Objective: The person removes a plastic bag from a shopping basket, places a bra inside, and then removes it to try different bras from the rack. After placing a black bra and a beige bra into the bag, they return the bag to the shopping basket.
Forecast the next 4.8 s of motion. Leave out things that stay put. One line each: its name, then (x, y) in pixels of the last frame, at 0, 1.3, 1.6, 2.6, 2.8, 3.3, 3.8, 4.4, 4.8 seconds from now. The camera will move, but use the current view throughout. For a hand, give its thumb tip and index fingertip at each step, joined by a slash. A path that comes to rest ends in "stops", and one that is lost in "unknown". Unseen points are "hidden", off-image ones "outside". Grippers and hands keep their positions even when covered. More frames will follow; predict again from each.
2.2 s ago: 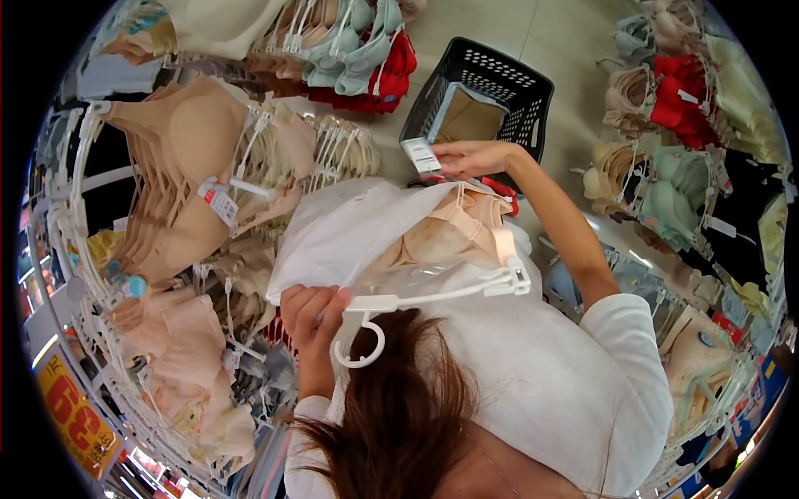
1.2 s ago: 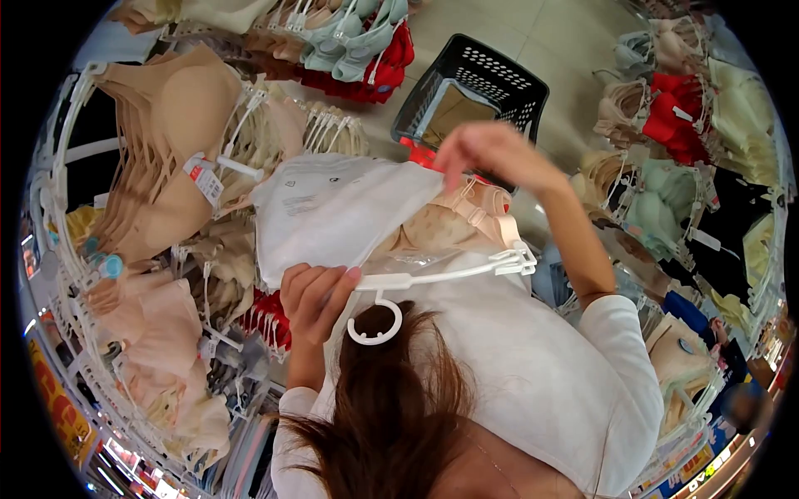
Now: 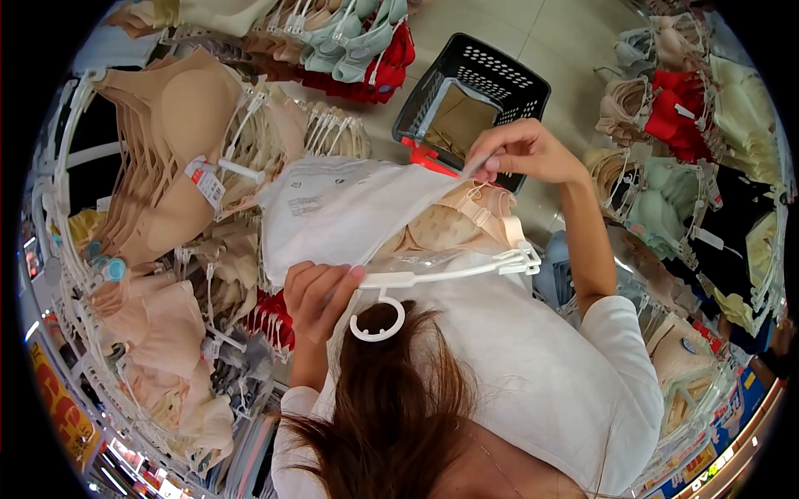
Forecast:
translucent white plastic bag: (356, 212) (346, 208) (356, 204) (381, 165) (381, 168) (371, 181) (312, 141) (367, 161) (339, 146)
beige patterned bra on a white hanger: (452, 222) (433, 218) (432, 208) (388, 177) (382, 187) (365, 188) (323, 166) (354, 172) (330, 181)
left hand: (355, 278)/(355, 265) (332, 263)/(331, 251) (314, 254)/(320, 246) (299, 223)/(300, 207) (308, 210)/(314, 192) (299, 179)/(301, 155) (163, 160)/(153, 137) (256, 170)/(274, 142) (220, 155)/(222, 137)
right hand: (488, 164)/(475, 162) (478, 173)/(475, 157) (497, 159)/(490, 158) (472, 99)/(472, 97) (467, 98)/(466, 89) (369, 157)/(366, 136) (373, 98)/(373, 85) (391, 98)/(391, 79) (471, 107)/(483, 83)

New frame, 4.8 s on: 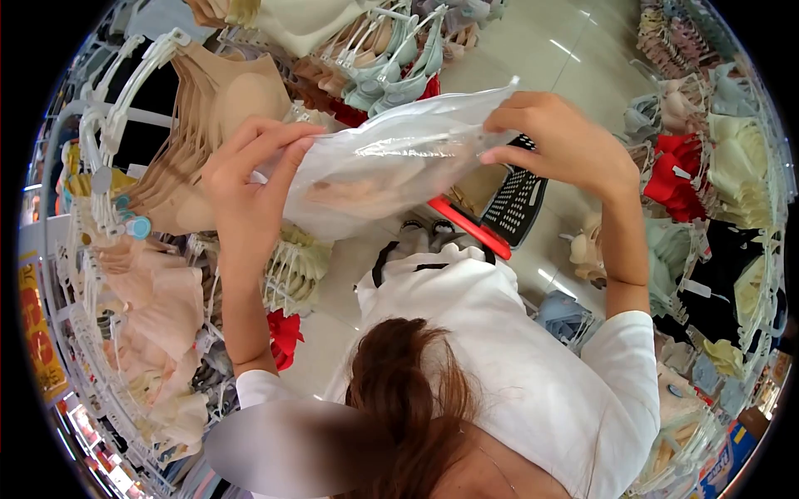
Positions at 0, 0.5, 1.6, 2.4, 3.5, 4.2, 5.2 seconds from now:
translucent white plastic bag: (393, 160) (390, 161) (493, 152) (508, 168) (473, 188) (471, 175) (471, 175)
beige patterned bra on a white hanger: (381, 185) (374, 190) (500, 164) (521, 169) (481, 184) hidden hidden
left hand: (303, 141)/(310, 127) (317, 150)/(326, 137) (432, 123)/(442, 109) (488, 126)/(502, 122) (455, 148)/(453, 148) (342, 249)/(346, 249) (146, 378)/(140, 372)
right hand: (491, 149)/(501, 133) (468, 121)/(470, 102) (581, 172)/(573, 161) (572, 200)/(570, 190) (521, 202)/(521, 199) (485, 221)/(488, 218) (431, 218)/(419, 197)

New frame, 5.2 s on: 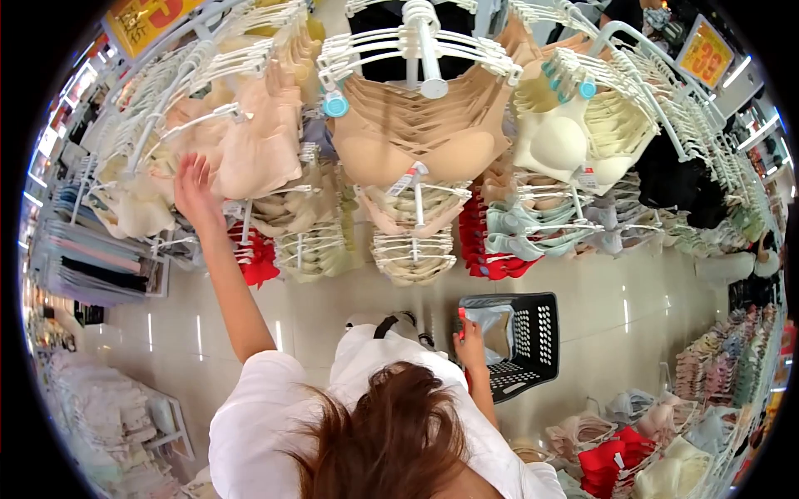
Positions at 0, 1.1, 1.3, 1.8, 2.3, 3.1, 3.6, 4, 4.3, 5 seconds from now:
translucent white plastic bag: (491, 332) (491, 332) (491, 332) (491, 332) (491, 332) (502, 343) (482, 340) (527, 350) (564, 344) (597, 357)
beige patterned bra on a white hanger: hidden hidden hidden hidden hidden hidden hidden (550, 351) (585, 350) hidden
pale peach seamless bra on a white hanger: (237, 156) (421, 331) (439, 314) (505, 353) (533, 411) (501, 390) (501, 392) (530, 412) (610, 403) (651, 264)
left hand: (189, 166)/(189, 154) (477, 360)/(499, 339) (490, 361)/(525, 317) (503, 358)/(515, 363) (505, 305)/(507, 306) (525, 329)/(521, 329) (478, 334)/(478, 335) (533, 350)/(539, 356) (567, 353)/(572, 359) (613, 321)/(622, 314)
right hand: (455, 337)/(463, 318) (539, 339)/(547, 331) (539, 372)/(566, 351) (538, 401)/(546, 397) (547, 438)/(552, 436) (498, 398)/(510, 391) (503, 403)/(504, 401) (549, 426)/(548, 428) (632, 420)/(631, 421) (733, 374)/(722, 352)

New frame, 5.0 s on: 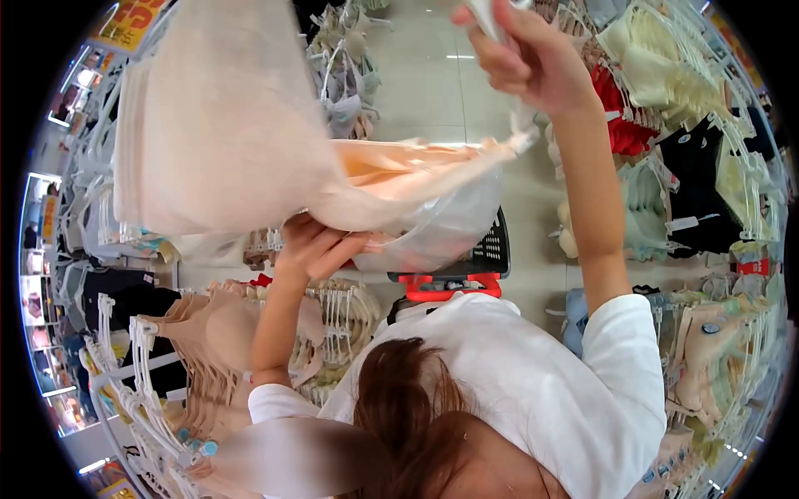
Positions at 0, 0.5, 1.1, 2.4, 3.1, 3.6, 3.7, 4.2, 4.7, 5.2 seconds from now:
translucent white plastic bag: (437, 227) (362, 326) (360, 319) (466, 396) (622, 490) (627, 493) (634, 498) outside outside (355, 416)
beige patterned bra on a white hanger: hidden hidden (384, 292) (440, 305) (448, 292) (438, 292) (430, 300) (415, 322) hidden hidden
pale peach seamless bra on a white hanger: (300, 168) (400, 209) hidden (488, 151) (415, 115) (300, 106) (276, 128) (380, 166) (545, 172) (438, 211)
left hand: (373, 238)/(362, 230) (363, 267)/(322, 266) (378, 245)/(331, 245) (396, 348)/(389, 334) (398, 342)/(395, 313) (375, 353)/(369, 315) (374, 358)/(372, 318) (338, 380)/(332, 331) (288, 317)/(313, 241) (242, 271)/(243, 198)
right hand: outside/(451, 22) (557, 113)/(515, 135) (428, 243)/(409, 216) (670, 124)/(651, 104) unknown

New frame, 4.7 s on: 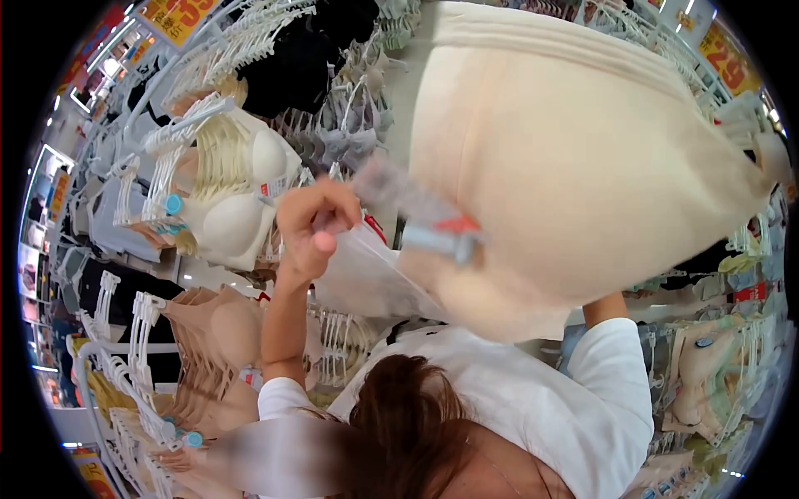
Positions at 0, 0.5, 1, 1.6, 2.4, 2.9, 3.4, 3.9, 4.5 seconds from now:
translucent white plastic bag: (368, 277) (402, 274) (428, 273) (453, 252) (477, 300) (438, 234) (457, 235) (442, 244) (442, 250)
pale peach seamless bra on a white hanger: (537, 187) (449, 212) (459, 212) (469, 208) (482, 280) (442, 241) (464, 243) (443, 253) (442, 257)
left hand: (330, 256)/(350, 216) (303, 210)/(303, 168) (387, 230)/(368, 217) (404, 223)/(396, 216) (457, 301)/(439, 274) (422, 269)/(419, 253) (380, 231)/(363, 211) (376, 211)/(359, 206) (389, 208)/(381, 203)
right hand: (496, 140)/(498, 167) (495, 177)/(490, 196) (537, 210)/(506, 177) (519, 198)/(514, 189) (492, 272)/(490, 267) (487, 217)/(456, 196) (527, 196)/(510, 176) (499, 213)/(485, 196) (474, 212)/(455, 199)

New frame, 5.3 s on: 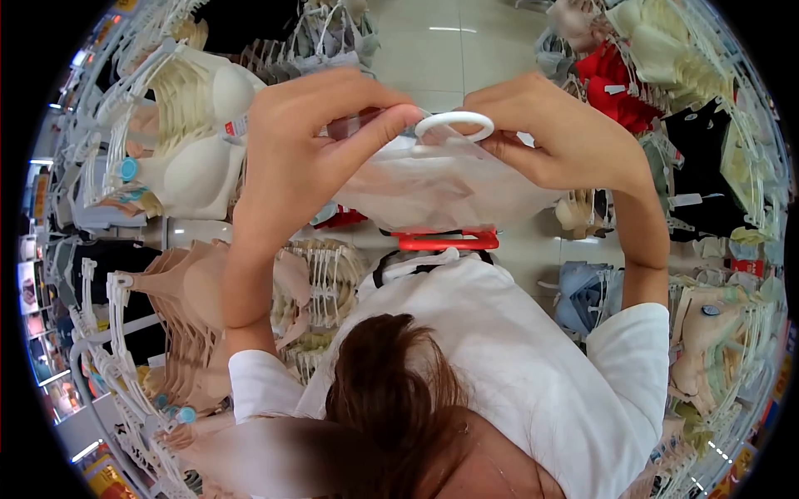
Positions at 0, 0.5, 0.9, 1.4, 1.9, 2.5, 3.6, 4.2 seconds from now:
translucent white plastic bag: (437, 181) (422, 160) (427, 148) (426, 144) (422, 157) (409, 201) (412, 183) (430, 186)
pale peach seamless bra on a white hanger: (437, 187) (427, 181) (432, 158) (426, 160) (419, 175) (405, 212) (422, 192) (435, 196)
left hand: (398, 114)/(400, 104) (332, 97)/(323, 92) (350, 153)/(347, 149) (348, 117)/(339, 112) (342, 117)/(336, 115) (348, 176)/(344, 169) (400, 206)/(400, 187) (419, 177)/(415, 174)
right hand: (483, 142)/(446, 131) (494, 116)/(504, 101) (480, 113)/(489, 103) (501, 126)/(505, 117) (481, 145)/(485, 130) (428, 177)/(431, 169) (426, 152)/(434, 142) (450, 161)/(457, 146)

